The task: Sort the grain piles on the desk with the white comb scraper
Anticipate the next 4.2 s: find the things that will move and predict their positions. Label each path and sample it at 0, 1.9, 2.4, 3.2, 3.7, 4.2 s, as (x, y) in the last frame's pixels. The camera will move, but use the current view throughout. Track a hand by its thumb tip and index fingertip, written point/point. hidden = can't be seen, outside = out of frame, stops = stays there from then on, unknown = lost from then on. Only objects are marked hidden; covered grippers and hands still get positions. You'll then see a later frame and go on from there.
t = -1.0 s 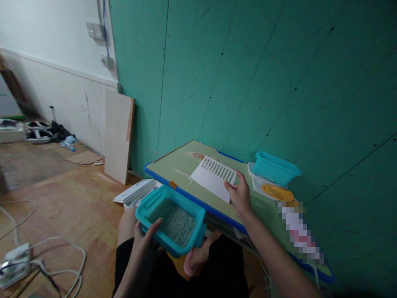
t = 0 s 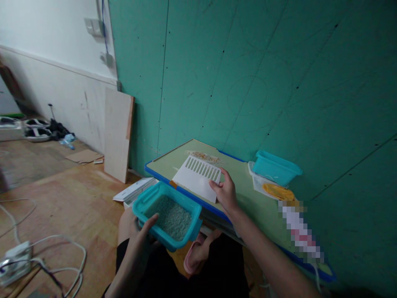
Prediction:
white slotted comb scraper: (197, 177) (188, 173) (187, 175) (184, 172) (179, 173) (187, 162)
teal plastic tub of pale grains: (167, 214) (162, 212) (160, 211) (156, 210) (159, 209) (159, 212)
left hand: (163, 211)/(149, 206) (154, 206)/(146, 206) unknown
right hand: (208, 180)/(216, 167) (198, 175)/(205, 162) (198, 177)/(205, 164) (193, 174)/(202, 161) (189, 176)/(198, 162) (191, 164)/(196, 163)

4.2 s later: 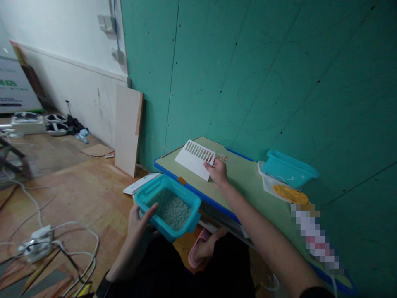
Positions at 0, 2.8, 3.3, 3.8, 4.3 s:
white slotted comb scraper: (195, 159) (218, 156) (213, 161) (218, 158) (248, 184)
teal plastic tub of pale grains: (167, 207) (176, 213) (176, 213) (177, 214) hidden
left hand: (159, 200)/(150, 201) (170, 208)/(160, 202) stops
right hand: (200, 161)/(204, 161) (226, 162)/(227, 167) (222, 168)/(221, 169) (226, 165)/(224, 168) (260, 193)/(258, 201)

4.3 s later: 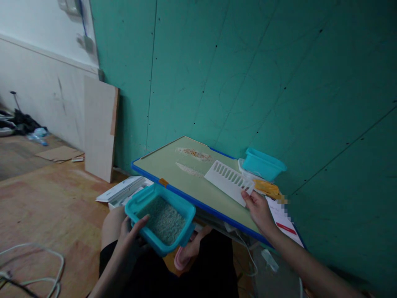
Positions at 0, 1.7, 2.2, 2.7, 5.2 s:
white slotted comb scraper: (229, 181) (181, 170) (216, 173) (213, 181) (200, 177)
right hand: (239, 189)/(238, 196) (193, 178)/(191, 181) (225, 178)/(226, 183) (221, 185)/(223, 189) (209, 181)/(212, 186)

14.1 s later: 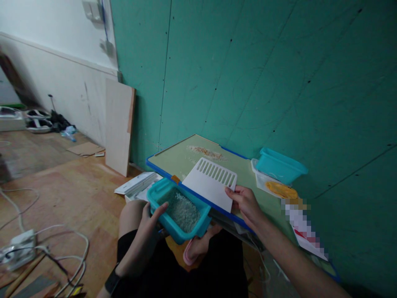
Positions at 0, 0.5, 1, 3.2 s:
white slotted comb scraper: (210, 184) (209, 170) (197, 173) (194, 162)
teal plastic tub of pale grains: (179, 209) (172, 204) (172, 204) hidden
left hand: (171, 200)/(160, 196) (166, 198)/(157, 195) (163, 196)/(154, 192) unknown
right hand: (223, 186)/(224, 194) (215, 174)/(218, 178) (205, 177)/(209, 183) (202, 168)/(205, 171)

